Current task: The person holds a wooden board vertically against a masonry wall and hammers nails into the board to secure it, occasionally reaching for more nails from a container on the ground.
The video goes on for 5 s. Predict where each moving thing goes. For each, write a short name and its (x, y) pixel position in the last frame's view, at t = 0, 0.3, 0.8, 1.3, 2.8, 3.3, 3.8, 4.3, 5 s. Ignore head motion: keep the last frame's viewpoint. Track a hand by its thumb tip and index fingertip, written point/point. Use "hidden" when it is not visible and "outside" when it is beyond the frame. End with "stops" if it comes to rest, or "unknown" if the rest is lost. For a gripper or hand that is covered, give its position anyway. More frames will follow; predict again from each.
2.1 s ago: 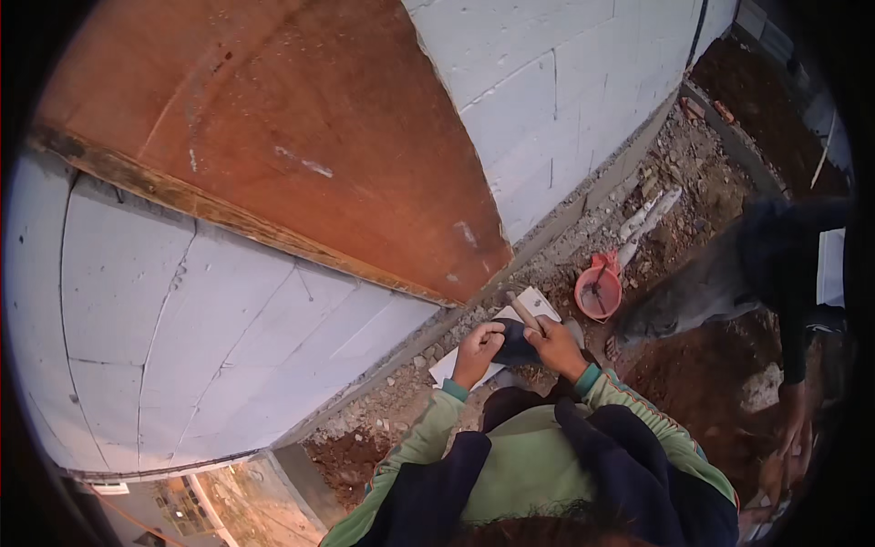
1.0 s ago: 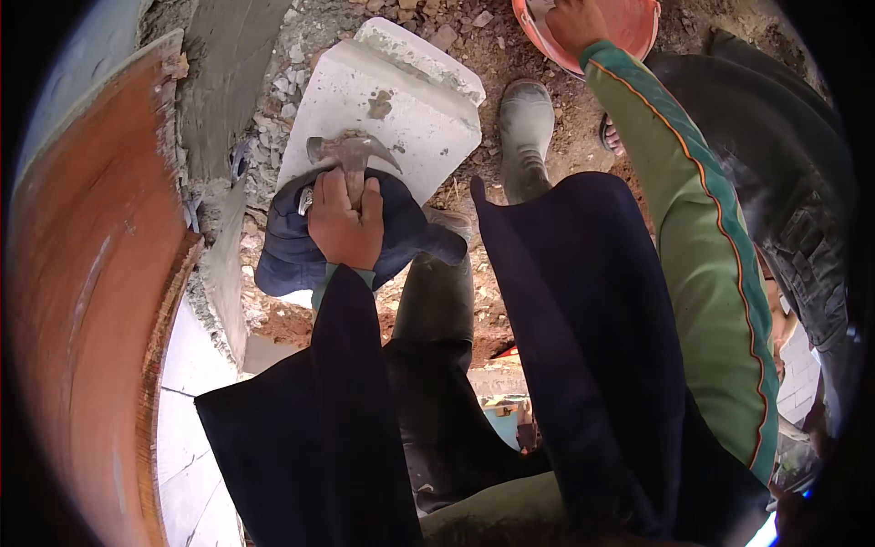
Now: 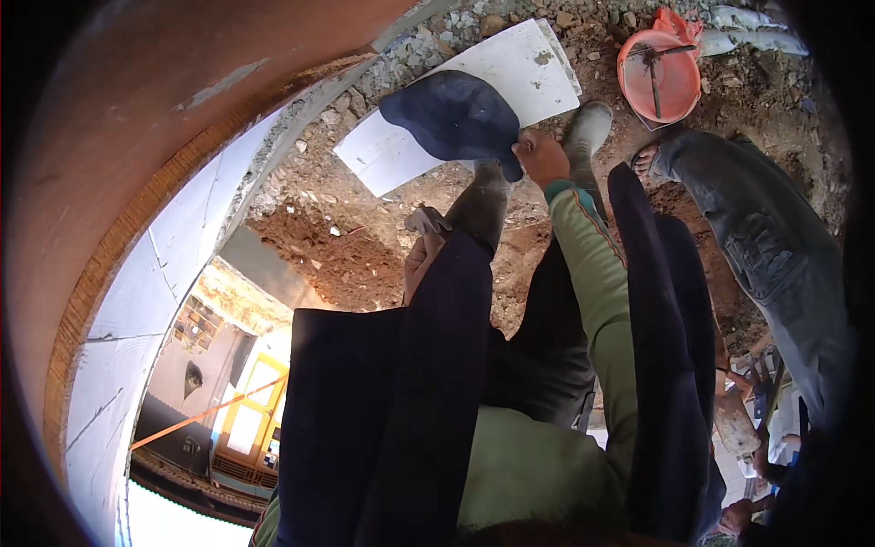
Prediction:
claw hammer with wooden handle: (432, 232) (364, 285) (380, 265) (387, 259) (266, 356) (261, 339) hidden hidden hidden
left hand: (442, 240)/(442, 243) (369, 270)/(372, 274) (390, 258)/(395, 261) (391, 249)/(398, 252) (296, 308)/(302, 305) (275, 367)/(275, 349) unknown
right hand: (514, 145)/(526, 144) (508, 146)/(521, 142) (443, 153)/(448, 134) (493, 163)/(496, 155) (315, 376)/(334, 375) (295, 381)/(334, 353) unknown

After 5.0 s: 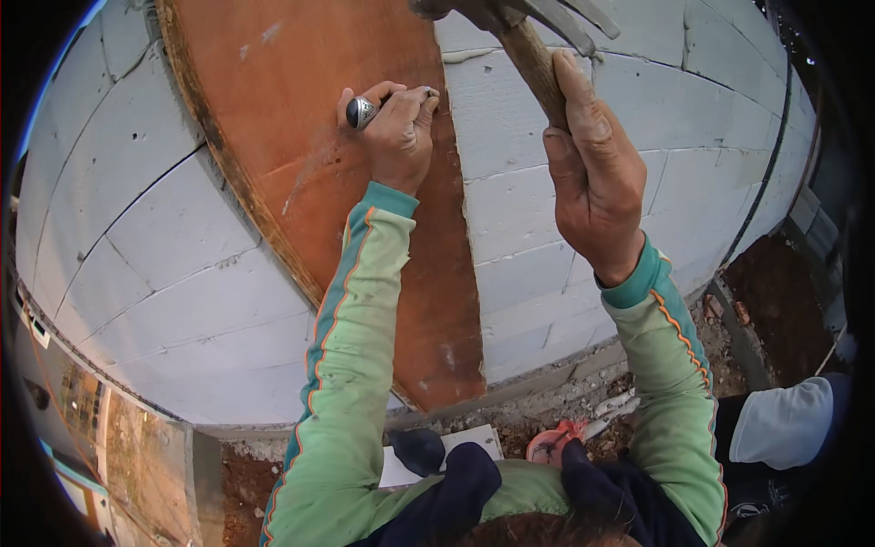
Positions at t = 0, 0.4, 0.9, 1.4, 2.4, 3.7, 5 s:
claw hammer with wooden handle: (533, 66) (544, 77) (481, 105) (504, 98) (493, 132) (482, 145) (540, 413)
metal nail: (432, 93) (433, 95) (434, 103) (430, 111) hidden hidden hidden
left hand: (435, 98)/(430, 98) (434, 98)/(427, 103) (435, 105)/(430, 108) (375, 136)/(360, 93) (382, 140)/(356, 91) (373, 158)/(350, 111) (377, 347)/(334, 318)
right hand: (531, 134)/(524, 67) (552, 132)/(575, 82) (524, 153)/(505, 98) (536, 145)/(522, 92) (522, 177)/(509, 133) (505, 180)/(503, 141) (542, 419)/(536, 419)

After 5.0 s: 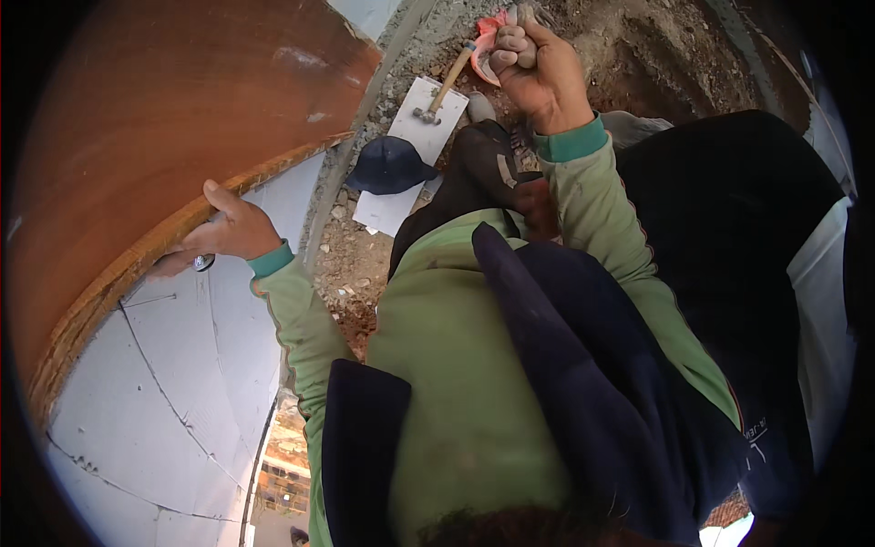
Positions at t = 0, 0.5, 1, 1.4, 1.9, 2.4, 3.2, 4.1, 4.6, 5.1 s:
claw hammer with wooden handle: (514, 16) (552, 11) (528, 125) (511, 173) (547, 137) (566, 132) (401, 136) (390, 124) (391, 111) (412, 121)
long-handled mallet with blue tape: (447, 85) (447, 85) (447, 85) (447, 85) (447, 85) (447, 85) (447, 85) (432, 93) (428, 61) (452, 25)
left hand: (213, 169)/(145, 233) (216, 175)/(152, 249) (218, 172)/(154, 247) (225, 176)/(162, 255) (493, 241)/(486, 235) (514, 230)/(514, 230) (410, 136)/(404, 143) (398, 128)/(394, 131) (398, 118)/(397, 125) (419, 128)/(405, 125)
right hand: (523, 24)/(517, 27) (539, 30)/(536, 36) (523, 147)/(537, 149) (532, 191)/(532, 176) (577, 158)/(575, 151) (579, 148)/(589, 140) (436, 66)/(435, 65) (453, 70)/(453, 66) (455, 48)/(461, 42) (473, 14)/(470, 10)

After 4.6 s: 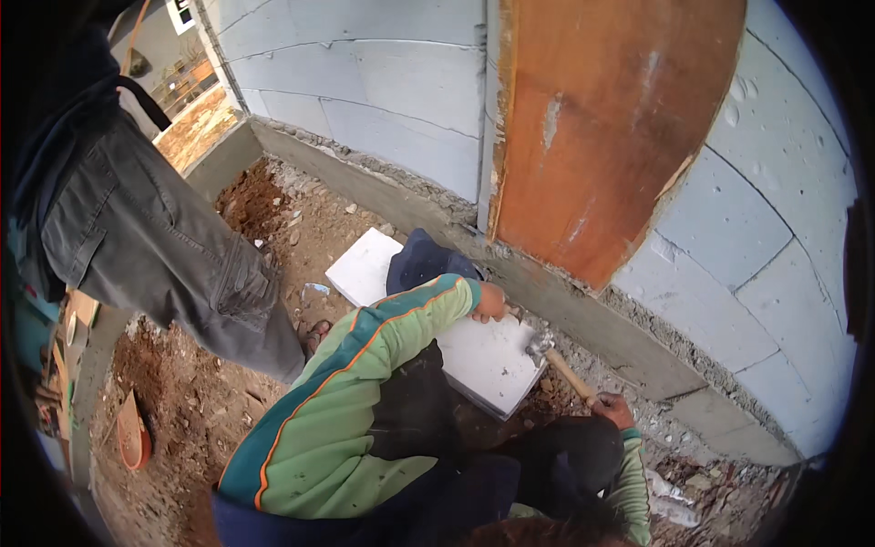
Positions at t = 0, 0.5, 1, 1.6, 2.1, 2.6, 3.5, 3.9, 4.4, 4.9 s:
claw hammer with wooden handle: (509, 310) (492, 334) (479, 342) (479, 342) (479, 342) (479, 342) (474, 345) (522, 331) (582, 263) (641, 268)
long-handled mallet with blue tape: (567, 372) (608, 407) (595, 421) stops
left hand: (496, 321)/(485, 321) (479, 344)/(485, 328) (472, 338)/(477, 321) (515, 297)/(520, 254) (500, 262)/(504, 230) (502, 280)/(504, 273) (465, 225)/(471, 215) (584, 137)/(588, 130) outside outside
right hand: (590, 403)/(596, 411) (629, 426)/(633, 423) (552, 472)/(552, 472) (549, 483)/(549, 483) (552, 515)/(552, 514) (615, 469)/(616, 468) (449, 349)/(466, 345) (515, 342)/(507, 332) (580, 297)/(573, 291) (630, 283)/(619, 291)

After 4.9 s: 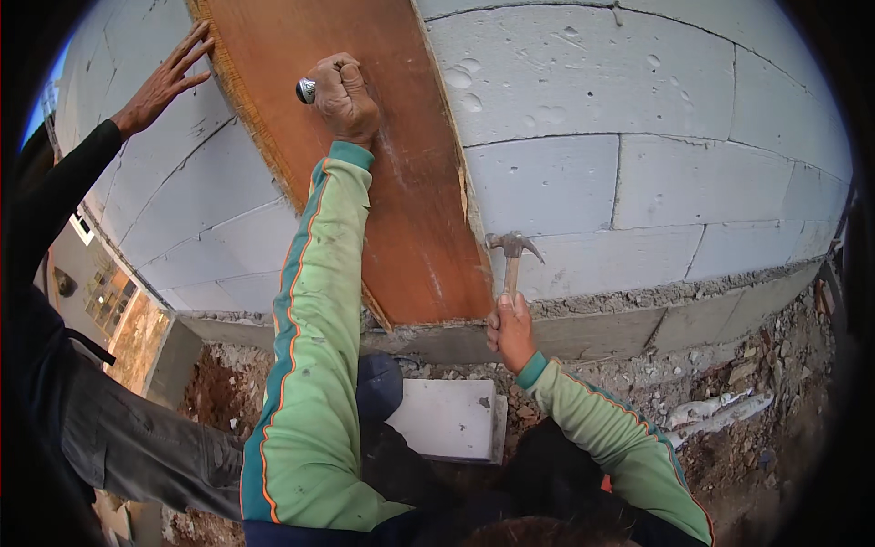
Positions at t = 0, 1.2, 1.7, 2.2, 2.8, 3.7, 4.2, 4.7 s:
claw hammer with wooden handle: (511, 273) (500, 294) (492, 311) (503, 312) (536, 210) (456, 71) outside (576, 48)
metal nail: hidden hidden (428, 112) (442, 82) (420, 88) (396, 84) (386, 97) (383, 108)
left hand: (350, 63)/(353, 64) (427, 123)/(420, 122) (420, 112)/(422, 107) (420, 76)/(418, 78) (436, 77)/(429, 80) (434, 74)/(431, 70) (433, 81)/(425, 76) (440, 78)/(401, 65)
right hand: (509, 293)/(506, 305) (512, 317)/(525, 312) (507, 327)/(523, 322) (511, 327)/(527, 324) (542, 244)/(543, 208) (511, 99)/(488, 44) (539, 57)/(521, 13) (521, 125)/(481, 64)

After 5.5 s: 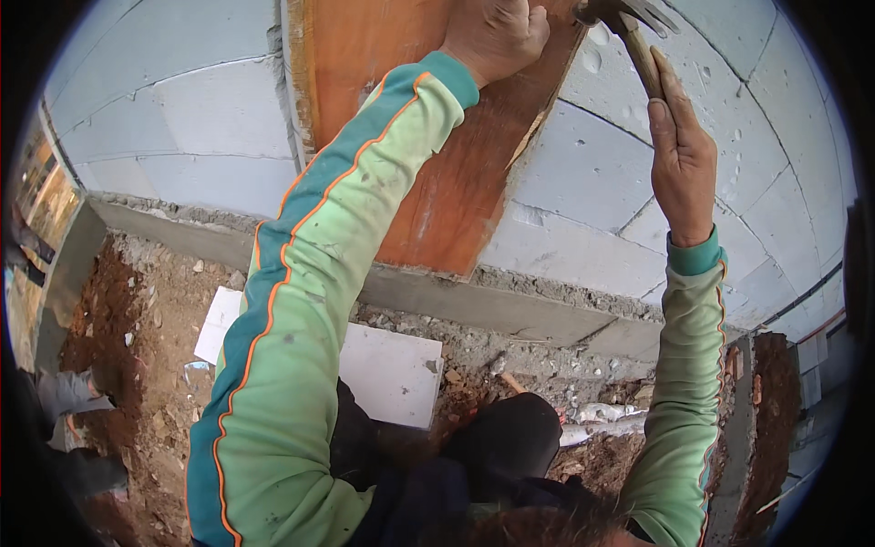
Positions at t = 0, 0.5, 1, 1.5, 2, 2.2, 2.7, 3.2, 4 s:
claw hammer with wooden handle: (637, 49) (754, 124) (631, 73) (496, 189) (408, 268) (387, 288) (427, 380) stops
left hand: (535, 5)/outside outside outside outside (362, 146)/(368, 98) (326, 250)/(317, 220) (272, 353)/(280, 340) (296, 310)/(292, 304) (291, 306)/(287, 305)
right hand: (666, 118)/(680, 68) (677, 122)/(693, 77) (631, 115)/(647, 72) (613, 96)/(615, 64) (504, 287)/(491, 254) (453, 340)/(426, 320) (517, 404)/(505, 398) (493, 447)/(499, 441) (479, 440)/(477, 440)

